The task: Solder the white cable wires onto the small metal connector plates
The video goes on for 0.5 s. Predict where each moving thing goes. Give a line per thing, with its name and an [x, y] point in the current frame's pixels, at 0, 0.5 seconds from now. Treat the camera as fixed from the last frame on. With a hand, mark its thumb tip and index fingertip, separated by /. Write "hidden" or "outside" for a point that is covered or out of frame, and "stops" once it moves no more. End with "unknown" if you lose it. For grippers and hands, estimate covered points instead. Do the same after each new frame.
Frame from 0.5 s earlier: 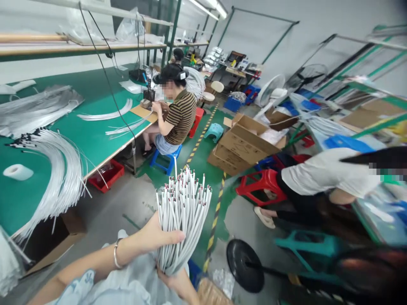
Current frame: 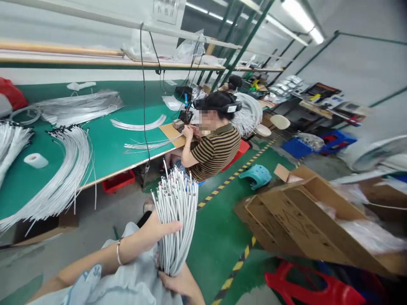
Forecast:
bundle of white cables: [176, 219] [182, 143]
left hand: [183, 224]/[181, 207] [186, 131]/[184, 133]

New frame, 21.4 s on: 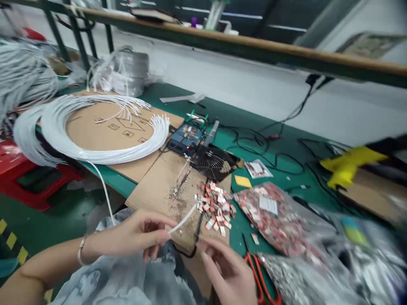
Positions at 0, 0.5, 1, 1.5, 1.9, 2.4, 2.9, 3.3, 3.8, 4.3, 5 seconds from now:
single white cable: [109, 206] [99, 204] [102, 210] [109, 194] [115, 187] [114, 188] [113, 186] [108, 186] [106, 184] [104, 176] [101, 171]
left hand: [172, 235]/[181, 228] [133, 252]/[141, 254] [135, 248]/[127, 263] [152, 230]/[151, 236] [159, 220]/[150, 228] [157, 227]/[150, 230] [154, 218]/[149, 221] [149, 220]/[142, 222] [146, 207]/[141, 214] [132, 201]/[126, 212] [123, 194]/[121, 198]
right hand: [195, 251]/[192, 239] [149, 234]/[151, 239] [157, 240]/[153, 256] [155, 229]/[153, 232] [157, 218]/[158, 226] [156, 219]/[158, 232] [158, 218]/[156, 219] [150, 215]/[148, 220] [163, 206]/[156, 212] [131, 200]/[129, 202] [137, 186]/[139, 183]

